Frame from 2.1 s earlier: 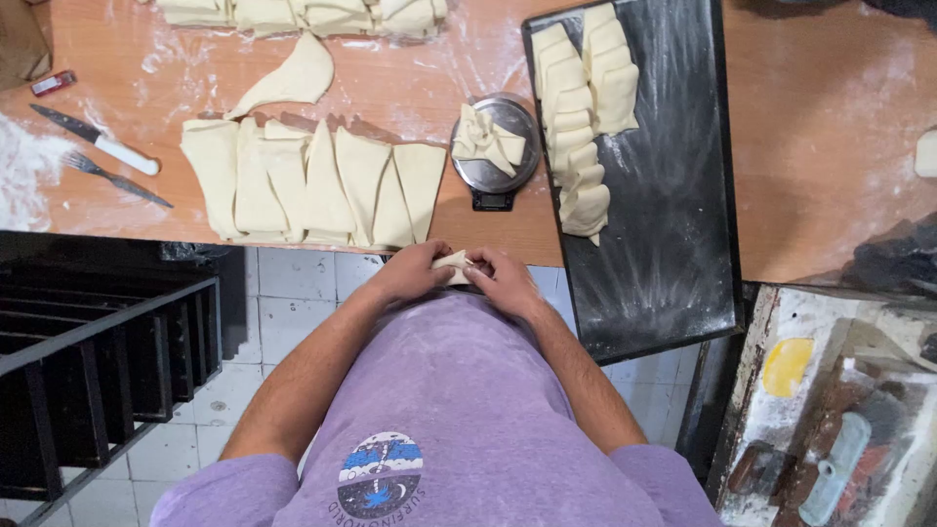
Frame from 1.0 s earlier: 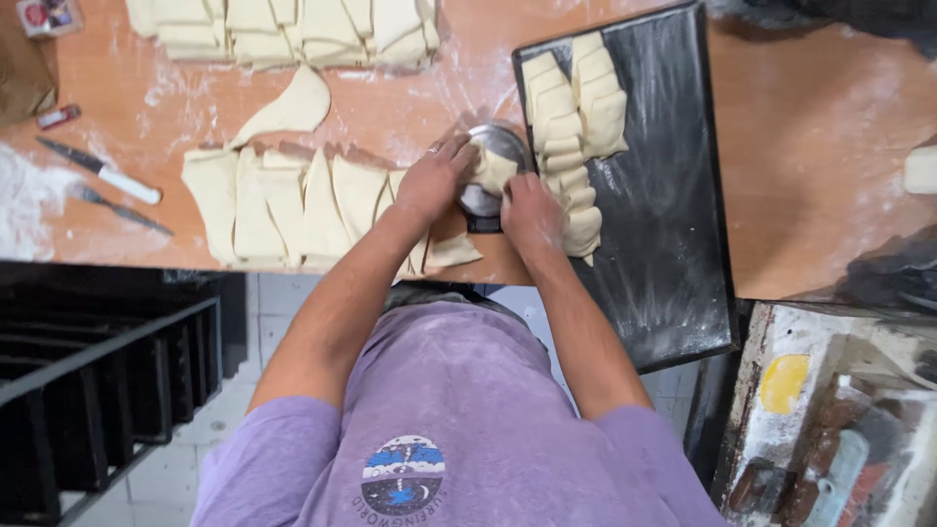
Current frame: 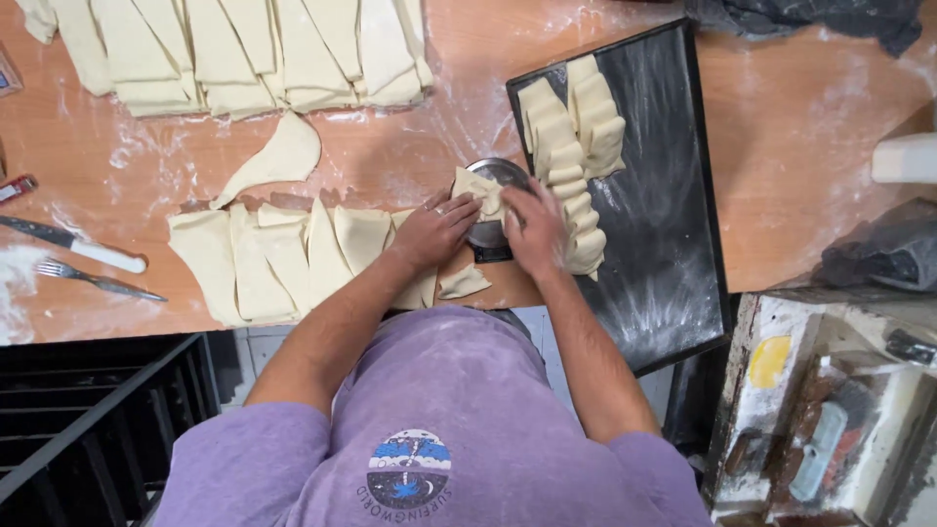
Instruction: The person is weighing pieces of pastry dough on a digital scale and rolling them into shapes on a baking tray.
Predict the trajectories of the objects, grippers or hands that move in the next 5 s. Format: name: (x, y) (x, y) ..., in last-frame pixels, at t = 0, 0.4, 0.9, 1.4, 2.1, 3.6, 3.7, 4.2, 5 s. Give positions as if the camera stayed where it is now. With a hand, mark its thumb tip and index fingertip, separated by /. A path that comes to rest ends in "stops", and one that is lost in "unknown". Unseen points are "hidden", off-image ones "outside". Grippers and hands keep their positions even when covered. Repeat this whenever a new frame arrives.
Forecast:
triangular pastry dough piece: (479, 193) (486, 189) (496, 205) (509, 196) (643, 194) (586, 234) stops
triangular pastry dough piece: (403, 221) (403, 221) (403, 221) (403, 221) (403, 221) (401, 248) (397, 258) (410, 256) (408, 293)
left hand: (464, 230)/(478, 212) (480, 200)/(481, 164) (478, 225)/(487, 200) (477, 197)/(475, 157) (636, 184)/(629, 161) (386, 291)/(385, 279) (400, 263)/(402, 254) (412, 251)/(412, 243) (370, 270)/(397, 251)
right hand: (504, 213)/(497, 193) (499, 219)/(488, 186) (511, 231)/(529, 214) (566, 217)/(566, 210) (677, 206)/(671, 180) (415, 234)/(427, 212) (408, 254)/(424, 236) (425, 249)/(425, 244) (434, 294)/(413, 273)

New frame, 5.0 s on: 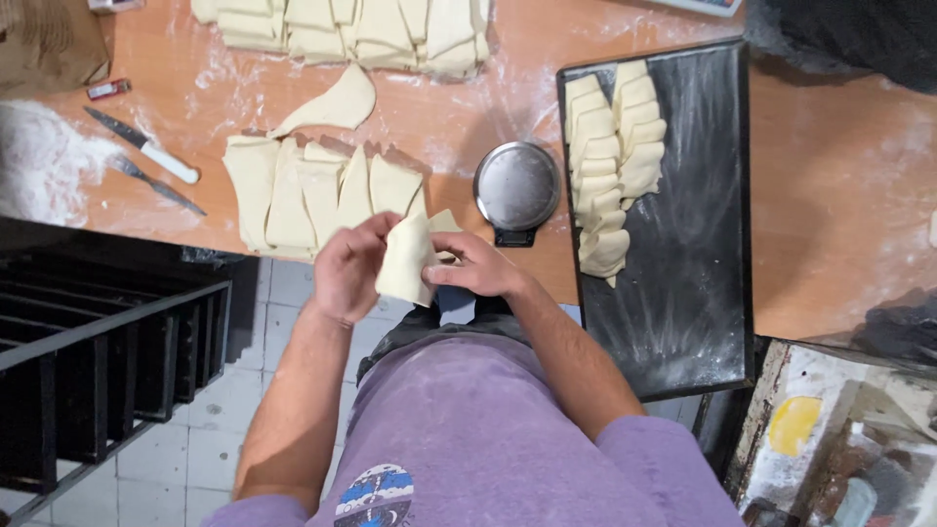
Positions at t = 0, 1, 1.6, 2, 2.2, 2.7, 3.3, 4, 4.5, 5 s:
small dough scrap: (444, 222) (444, 222) (461, 288) (442, 314) (430, 304) (407, 290) (454, 308) (442, 335) (434, 293) (477, 301)
triangular pastry dough piece: (407, 261) (490, 182) stops
left hand: (376, 231)/(405, 221) (456, 251)/(455, 243) (468, 294)/(463, 276) (470, 306)/(473, 287) (462, 299)/(466, 279) (433, 295)/(442, 270) (460, 307)/(459, 292) (443, 334)/(466, 326) (434, 302)/(440, 286) (475, 307)/(473, 291)
right hand: (432, 272)/(417, 250) (509, 214)/(527, 190) (474, 293)/(481, 279) (459, 272)/(473, 274) (456, 259)/(474, 266) (492, 190)/(492, 171) (463, 298)/(467, 288) (499, 267)/(497, 255) (497, 251)/(493, 239) (486, 308)/(488, 298)

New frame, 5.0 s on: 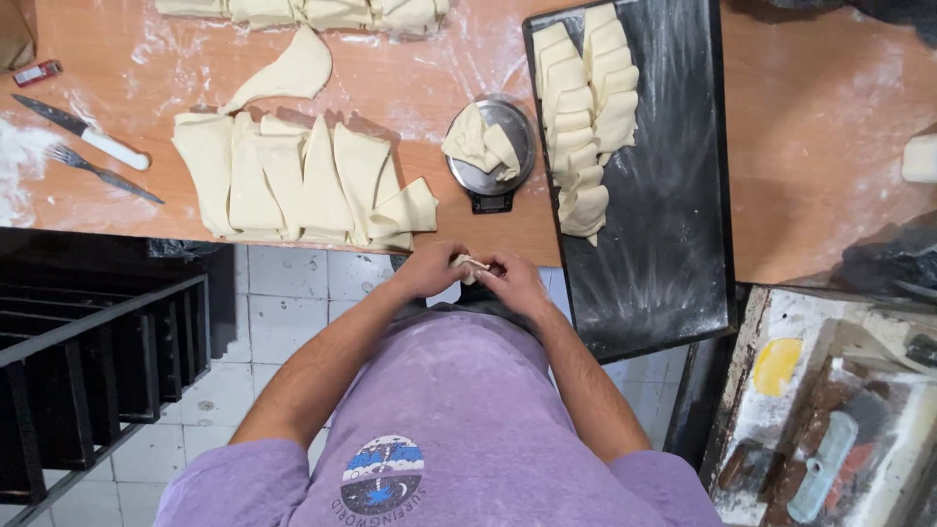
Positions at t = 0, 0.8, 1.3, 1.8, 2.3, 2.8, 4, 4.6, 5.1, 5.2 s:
small dough scrap: (468, 266) (454, 250) stops
triangular pastry dough piece: (480, 143) (477, 146) (451, 150) (446, 135) (478, 165) (506, 176) (623, 278) (622, 240) (595, 244) (595, 244)
triangular pastry dough piece: (406, 209) (406, 209) (406, 209) (406, 209) (406, 209) (406, 209) (406, 209) (406, 209) (439, 214) (434, 226)
left hand: (467, 272)/(464, 257) (451, 182)/(455, 172) (443, 163)/(432, 159) (441, 191)/(457, 154) (453, 173)/(467, 159) (476, 145)/(490, 119) (619, 262)/(627, 242) (478, 228)/(473, 218) (344, 268)/(343, 257) (338, 272)/(336, 258)
right hand: (479, 272)/(480, 262) (495, 180)/(505, 160) (478, 184)/(484, 174) (474, 193)/(466, 167) (499, 200)/(522, 180) (551, 217)/(552, 214) (620, 288)/(633, 280) (605, 250)/(634, 232) (437, 210)/(443, 186) (442, 224)/(436, 213)

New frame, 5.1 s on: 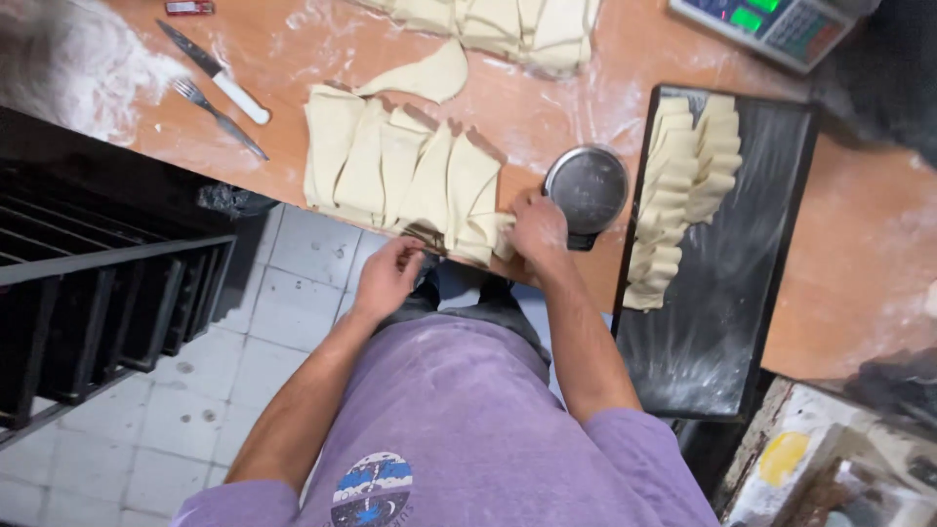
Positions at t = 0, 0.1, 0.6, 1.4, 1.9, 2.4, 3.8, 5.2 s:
triangular pastry dough piece: (495, 234) (487, 244) (538, 251) (588, 252) (578, 200) (574, 192) stops
left hand: (418, 257)/(417, 247) (415, 259)/(414, 246) (538, 269)/(545, 240) (602, 194)/(584, 194) (579, 166)/(564, 151) (514, 266)/(514, 255) (507, 278)/(507, 264) (507, 283)/(509, 272)
right hand: (505, 231)/(516, 211) (507, 244)/(504, 233) (544, 280)/(540, 255) (605, 272)/(586, 277) (599, 230)/(582, 240) (529, 279)/(543, 254) (518, 283)/(522, 263) (581, 202)/(598, 169)

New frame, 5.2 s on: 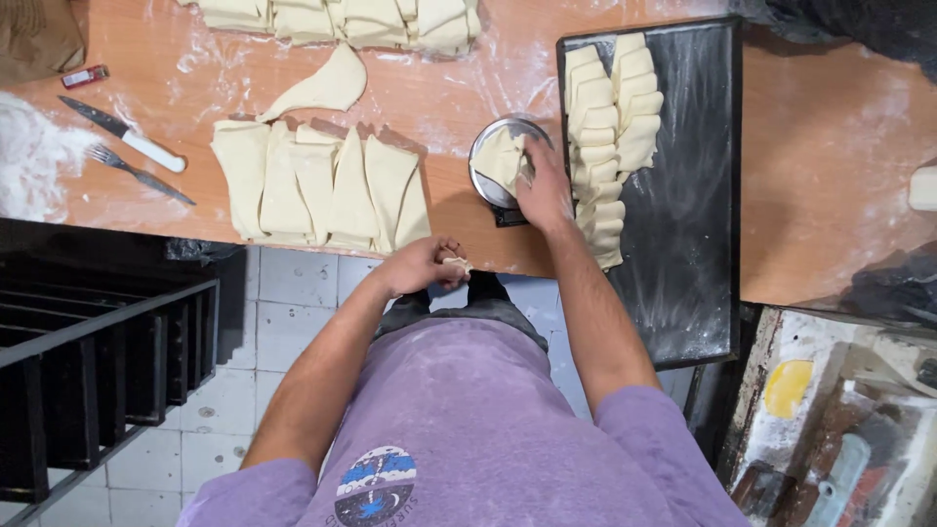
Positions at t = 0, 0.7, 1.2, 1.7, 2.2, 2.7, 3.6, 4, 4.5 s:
small dough scrap: (457, 266) (469, 270) (460, 247) (456, 249) stops
triangular pastry dough piece: (499, 158) (499, 158) (499, 158) (510, 187) (485, 173) (484, 160) (569, 231) (612, 303) (627, 296)
left hand: (463, 274)/(466, 262) (469, 268)/(465, 260) (467, 244)/(468, 233) (495, 199)/(491, 183) (482, 192)/(474, 176) (471, 215)/(490, 179) (549, 237)/(540, 219) (596, 287)/(595, 276) (601, 284)/(606, 254)
right hand: (521, 175)/(529, 138) (476, 276)/(478, 262) (522, 254)/(531, 232) (525, 227)/(536, 221) (498, 169)/(496, 154) (483, 208)/(483, 188) (570, 254)/(571, 246) (599, 312)/(613, 293) (597, 303)/(619, 289)

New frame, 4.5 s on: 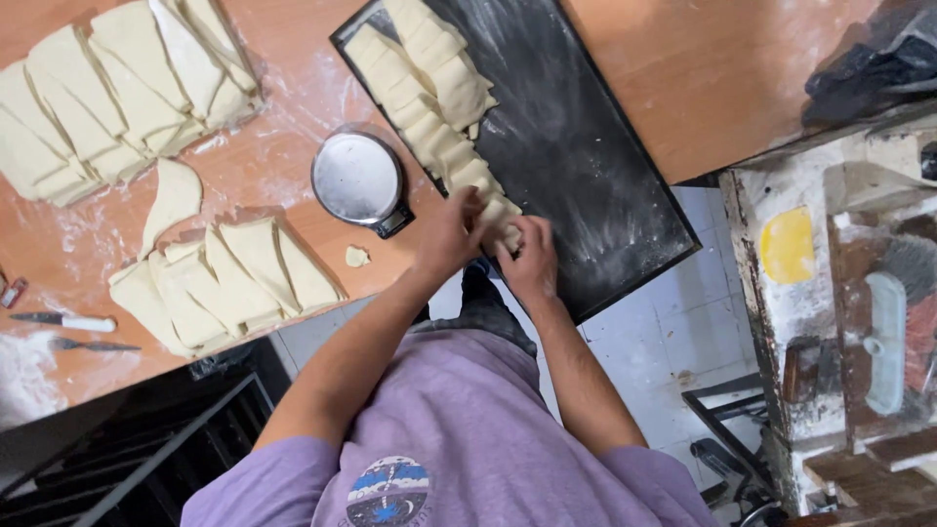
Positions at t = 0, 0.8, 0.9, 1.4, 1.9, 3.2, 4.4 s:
triangular pastry dough piece: (502, 231) (475, 234) stops
triangular pastry dough piece: (259, 256) (259, 256) (259, 256) (251, 253) (250, 307) (295, 172) (287, 158)
left hand: (487, 225)/(478, 192) (279, 334)/(281, 324) (269, 342)/(270, 330) (250, 288)/(254, 276) (233, 292)/(246, 279) (262, 184)/(248, 176) (298, 266)/(294, 256)
right hand: (498, 245)/(512, 220) (257, 259)/(246, 241) (240, 234)/(225, 203) (261, 250)/(256, 234) (259, 296)/(253, 261) (380, 198)/(377, 165) (322, 221)/(329, 211)

